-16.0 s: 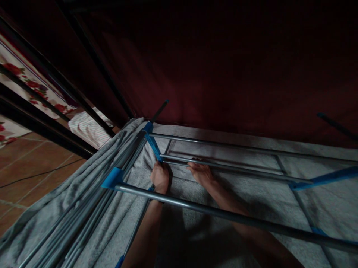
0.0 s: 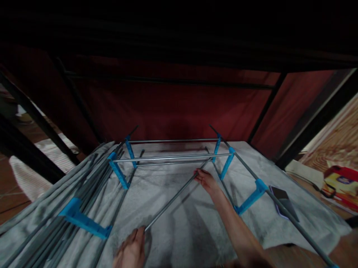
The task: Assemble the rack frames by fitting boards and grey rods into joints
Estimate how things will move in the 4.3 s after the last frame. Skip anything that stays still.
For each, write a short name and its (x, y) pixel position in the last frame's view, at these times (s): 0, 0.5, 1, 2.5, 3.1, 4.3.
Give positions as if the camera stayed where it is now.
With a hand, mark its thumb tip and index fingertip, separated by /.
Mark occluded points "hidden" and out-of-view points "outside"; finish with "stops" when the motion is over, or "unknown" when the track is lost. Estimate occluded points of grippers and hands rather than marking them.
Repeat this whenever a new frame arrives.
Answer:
grey metal rod: (173, 198) (171, 178) (170, 168) (174, 153) (174, 153) (169, 154)
right hand: (197, 172)/(197, 172) (197, 160)/(198, 159) (196, 156)/(197, 155) (165, 158)/(159, 153) (161, 156)/(159, 156) (223, 142)/(217, 146)

